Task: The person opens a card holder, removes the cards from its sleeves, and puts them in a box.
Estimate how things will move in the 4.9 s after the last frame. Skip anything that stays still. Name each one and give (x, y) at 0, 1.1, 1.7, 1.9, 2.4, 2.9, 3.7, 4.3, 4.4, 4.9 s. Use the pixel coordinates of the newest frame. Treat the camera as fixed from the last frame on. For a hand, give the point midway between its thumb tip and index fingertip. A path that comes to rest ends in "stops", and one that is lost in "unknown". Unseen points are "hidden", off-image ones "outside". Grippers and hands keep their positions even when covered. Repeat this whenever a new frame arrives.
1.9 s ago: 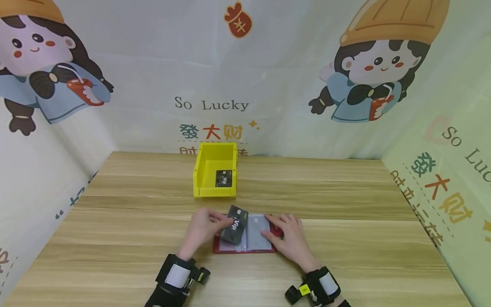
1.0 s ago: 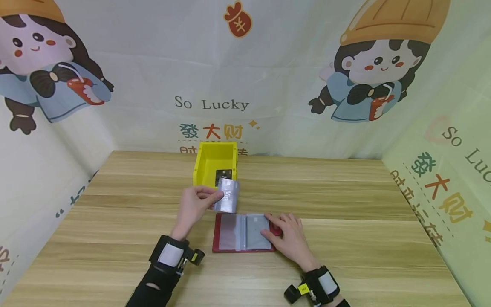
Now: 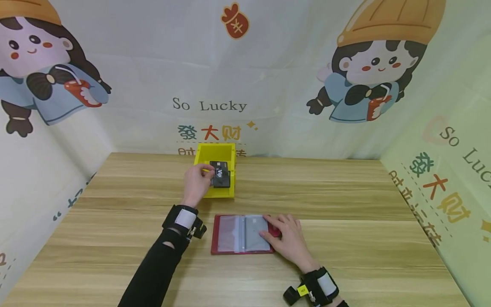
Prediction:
left hand: (211, 169) (217, 177) (218, 182) (218, 182) (218, 179) (235, 215) (241, 234) stops
right hand: (255, 220) (256, 220) (255, 220) (255, 220) (256, 220) (256, 219) (246, 212) (251, 214) (251, 214) (254, 218)

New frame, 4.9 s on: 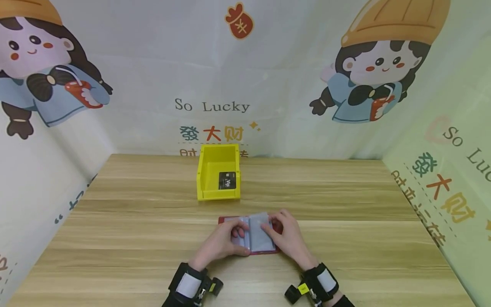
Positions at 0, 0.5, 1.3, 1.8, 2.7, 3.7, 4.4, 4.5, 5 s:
left hand: (243, 235) (240, 222) (234, 216) (224, 216) (233, 224) (239, 223) stops
right hand: (257, 219) (257, 226) (243, 233) (246, 231) (257, 222) stops

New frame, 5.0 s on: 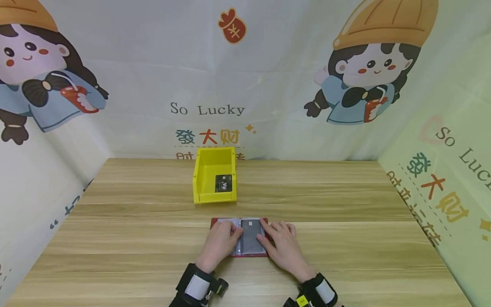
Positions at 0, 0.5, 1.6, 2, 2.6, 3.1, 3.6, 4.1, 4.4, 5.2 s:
black chip card: (252, 236) (251, 237) (246, 236) (244, 235) (236, 234) (230, 226) (223, 206) (221, 190) (220, 183) (219, 172)
left hand: (235, 228) (235, 228) (234, 231) (231, 229) (226, 226) (219, 218) (211, 201) (209, 186) (209, 179) (209, 166)

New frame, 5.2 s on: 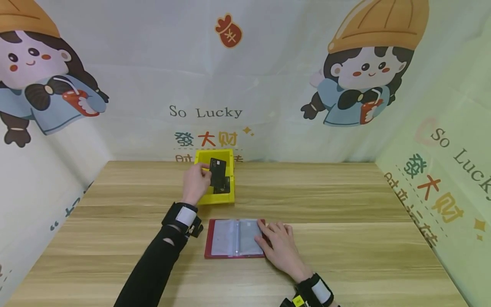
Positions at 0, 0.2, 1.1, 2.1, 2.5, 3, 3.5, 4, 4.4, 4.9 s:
black chip card: (217, 173) (219, 174) (222, 182) stops
left hand: (207, 168) (209, 168) (215, 178) (216, 186) (221, 187) (230, 227) (233, 237) (234, 238) (234, 237) (233, 230)

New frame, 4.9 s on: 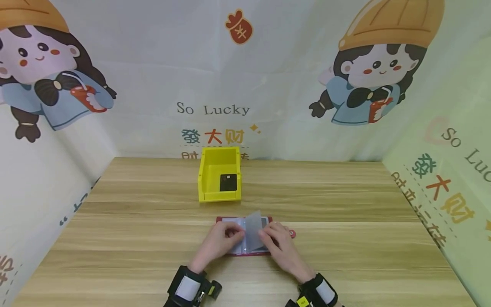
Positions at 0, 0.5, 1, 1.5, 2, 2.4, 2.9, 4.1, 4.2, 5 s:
left hand: (239, 227) (238, 216) (233, 219) (222, 218) (221, 219) (232, 226) (240, 225) stops
right hand: (253, 231) (248, 231) (241, 238) (242, 236) (256, 225) stops

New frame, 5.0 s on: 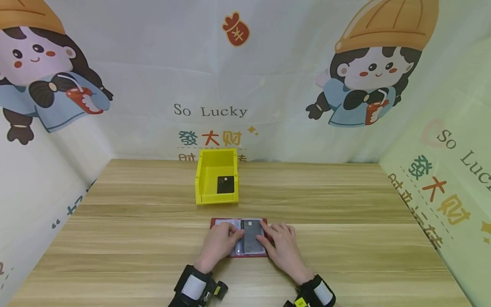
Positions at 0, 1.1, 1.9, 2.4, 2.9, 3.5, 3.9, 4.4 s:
black chip card: (252, 236) (247, 236) (235, 234) (231, 228) (226, 218) (220, 196) (220, 186) (219, 178)
left hand: (236, 230) (235, 232) (225, 229) (220, 221) (215, 212) (210, 193) (210, 186) (209, 177)

